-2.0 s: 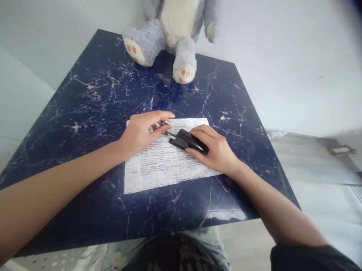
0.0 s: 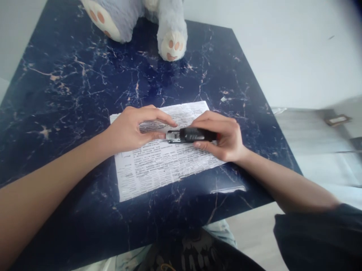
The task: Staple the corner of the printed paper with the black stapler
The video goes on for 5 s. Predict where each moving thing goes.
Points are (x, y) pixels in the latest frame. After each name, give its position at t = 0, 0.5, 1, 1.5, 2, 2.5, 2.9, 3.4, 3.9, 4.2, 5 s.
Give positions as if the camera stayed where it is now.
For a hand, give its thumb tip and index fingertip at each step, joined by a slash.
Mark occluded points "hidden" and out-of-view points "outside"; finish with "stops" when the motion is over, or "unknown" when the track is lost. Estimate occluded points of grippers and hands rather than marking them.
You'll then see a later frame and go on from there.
black stapler: (191, 135) (182, 137) (222, 140) (216, 136) (163, 143) (195, 150) (211, 123) (238, 127) (237, 121) (234, 121) (223, 130)
printed paper: (167, 150) (163, 155) (205, 152) (198, 156) (142, 168) (173, 166) (174, 158) (172, 154) (168, 156) stops
small strip of staples: (223, 99) hidden hidden hidden (133, 99) stops
left hand: (166, 133)/(172, 128) (153, 116)/(155, 119) (134, 101)/(134, 101) (124, 104)/(125, 105) (108, 94)/(113, 96) (168, 135)/(177, 128) (168, 132)/(174, 124) (156, 124)/(166, 121) (171, 136)/(179, 128) (173, 140)/(182, 130) (172, 141)/(181, 133)
right hand: (191, 146)/(186, 134) (181, 147)/(183, 137) (238, 146)/(232, 139) (193, 107)/(191, 90) (144, 110)/(133, 88) (209, 106)/(197, 97) (208, 129)/(206, 119) (228, 137)/(224, 131) (235, 109)/(231, 116) (233, 98)/(231, 117) (214, 103)/(225, 126)

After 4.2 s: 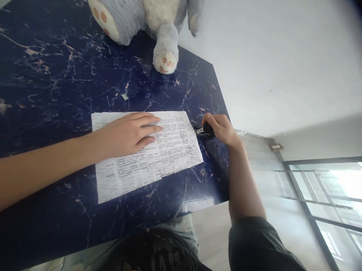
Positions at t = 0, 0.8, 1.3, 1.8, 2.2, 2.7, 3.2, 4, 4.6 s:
black stapler: (206, 131) (198, 138) (194, 138) (207, 136) (211, 111) (166, 136) (171, 129) (174, 136) (171, 133)
left hand: (155, 139)/(164, 133) (154, 140)/(163, 135) (154, 139)/(164, 135) (154, 139)/(164, 135) (151, 131)/(161, 128) (144, 103)/(150, 115) (140, 91)/(150, 109) (142, 118)/(153, 115) (151, 150)/(158, 139)
right hand: (207, 113)/(205, 128) (193, 114)/(200, 134) (191, 120)/(192, 133) (203, 145)/(199, 138) (202, 116)/(206, 115) (186, 149)/(171, 134) (175, 135)/(163, 124) (170, 144)/(169, 127) (172, 145)/(163, 152)

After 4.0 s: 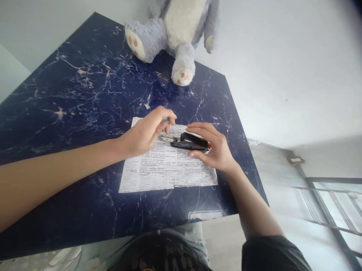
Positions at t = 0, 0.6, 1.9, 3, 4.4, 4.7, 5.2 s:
black stapler: (191, 142) (190, 140) (188, 143) (188, 143) (192, 143) (196, 144) (180, 147)
printed paper: (169, 157) (169, 157) (169, 157) (169, 157) (175, 157) (179, 160) (170, 163)
small strip of staples: (167, 120) hidden (215, 120) stops
left hand: (165, 126)/(174, 123) (172, 155)/(177, 144) (167, 132)/(174, 133) (170, 140)/(175, 141) (166, 141)/(173, 143) (170, 140)/(177, 141) (165, 133)/(169, 135)
right hand: (187, 150)/(186, 135) (189, 151)/(182, 157) (186, 148)/(180, 131) (187, 148)/(180, 132) (193, 145)/(185, 133) (193, 147)/(188, 135) (179, 152)/(169, 136)

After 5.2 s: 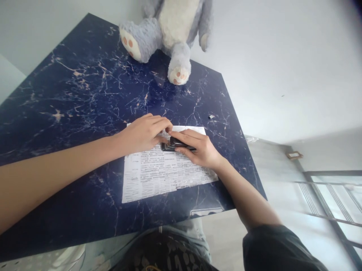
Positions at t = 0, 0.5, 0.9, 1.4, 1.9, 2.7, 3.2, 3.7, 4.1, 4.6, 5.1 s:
black stapler: (178, 145) (180, 144) (211, 141) (202, 129) (156, 127) (214, 138) (229, 135) (224, 138) (225, 138) (217, 139) (223, 132)
printed paper: (169, 161) (170, 161) (200, 149) (191, 139) (144, 141) (184, 159) (174, 160) stops
left hand: (163, 132)/(167, 134) (156, 125)/(162, 128) (154, 124)/(159, 128) (171, 166)/(167, 172) (180, 190)/(170, 192) (166, 146)/(173, 140) (169, 142)/(170, 136) (169, 144)/(173, 136) stops
right hand: (177, 150)/(167, 134) (179, 148)/(175, 134) (208, 144)/(214, 142) (196, 133)/(187, 122) (154, 136)/(139, 131) (213, 141)/(211, 139) (228, 138)/(228, 136) (218, 143)/(216, 141) (252, 114)/(230, 113) (213, 120)/(203, 111) (220, 138)/(225, 135)

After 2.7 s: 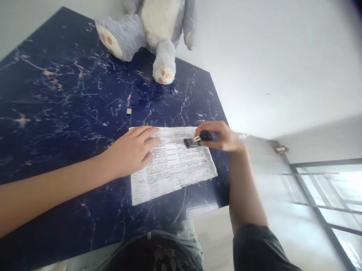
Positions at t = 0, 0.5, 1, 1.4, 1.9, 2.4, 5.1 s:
black stapler: (199, 139) (216, 135) (210, 138) (209, 138) (204, 139) (210, 132) (125, 139)
printed paper: (171, 162) (159, 163) stops
right hand: (199, 142)/(197, 140) (215, 138)/(215, 135) (204, 144)/(202, 141) (233, 114)/(214, 114) (199, 120)/(189, 112) (207, 138)/(213, 135) (126, 123)/(122, 107)

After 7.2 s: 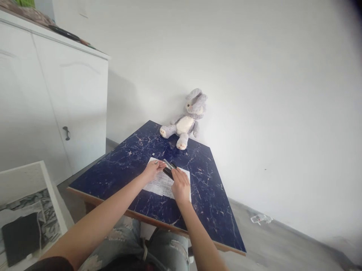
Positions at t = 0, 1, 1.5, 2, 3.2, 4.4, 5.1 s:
black stapler: (169, 172) (177, 184) stops
left hand: (163, 158)/(164, 162) (159, 156)/(160, 156) (160, 154)/(163, 154) (169, 169)/(172, 172) (162, 153)/(163, 153) unknown
right hand: (177, 181)/(170, 171) (194, 162)/(197, 159) (183, 168)/(182, 166) (174, 176)/(173, 172) (193, 167)/(191, 165) outside outside

